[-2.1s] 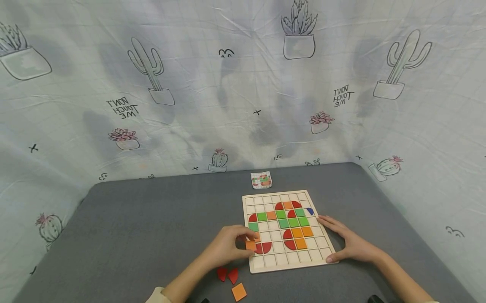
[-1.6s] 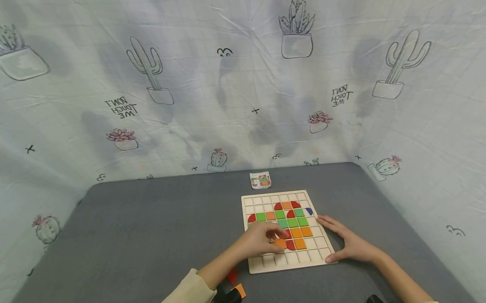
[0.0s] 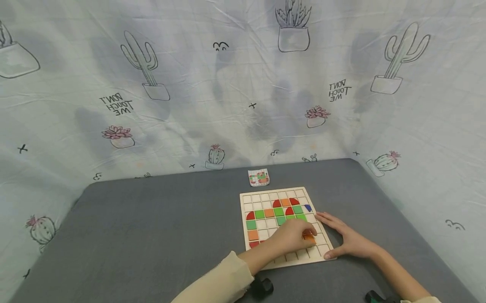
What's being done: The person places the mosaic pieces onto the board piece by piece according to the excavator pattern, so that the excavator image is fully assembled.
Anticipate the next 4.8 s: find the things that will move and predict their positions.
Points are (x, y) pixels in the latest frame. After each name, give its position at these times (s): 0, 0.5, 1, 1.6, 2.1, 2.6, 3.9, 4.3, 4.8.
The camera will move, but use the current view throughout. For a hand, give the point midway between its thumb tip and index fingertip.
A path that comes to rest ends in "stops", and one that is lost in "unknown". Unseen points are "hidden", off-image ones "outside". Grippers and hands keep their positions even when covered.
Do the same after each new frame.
red quarter-circle tile: (231, 274) (231, 274) (231, 274) (231, 273) (222, 237) (223, 237) (231, 230) (256, 225) (295, 227)
left hand: (315, 242) (288, 244) (249, 260) (236, 279) (230, 244) (225, 240) (232, 235) (258, 228) (298, 230)

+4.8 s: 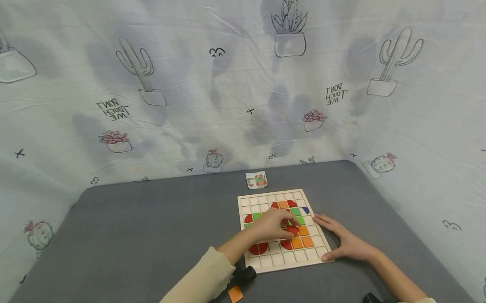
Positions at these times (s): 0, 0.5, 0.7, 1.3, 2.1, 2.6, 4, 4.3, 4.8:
red quarter-circle tile: (293, 231) (311, 226) stops
red quarter-circle tile: (217, 276) (217, 276) (217, 276) (217, 276) (217, 276) (215, 274) (224, 246) stops
left hand: (296, 234) (314, 231) (316, 232) (314, 233) (262, 252) (221, 282) (225, 249) stops

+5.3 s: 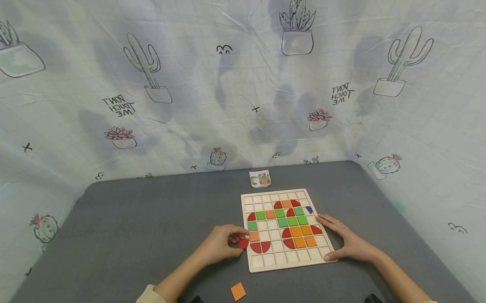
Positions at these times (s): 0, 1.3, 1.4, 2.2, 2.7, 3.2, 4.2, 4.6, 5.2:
red quarter-circle tile: (243, 243) (320, 238) stops
orange square tile: (238, 291) (238, 291) (238, 291) (238, 291) (238, 291) (238, 291) (236, 286) (234, 282) (242, 260)
left hand: (244, 245) (324, 243) (324, 242) (302, 247) (253, 251) (237, 292) (241, 291) (237, 288) (244, 264)

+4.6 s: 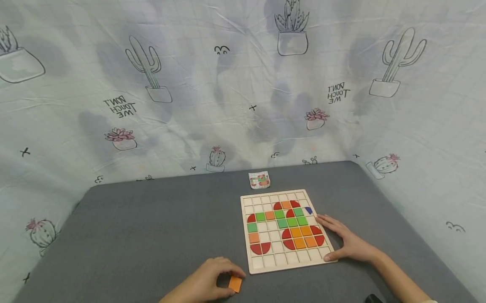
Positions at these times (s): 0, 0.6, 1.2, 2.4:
orange square tile: (235, 284) (243, 261) (287, 230) (312, 219)
left hand: (239, 288) (245, 264) (290, 234) (313, 220)

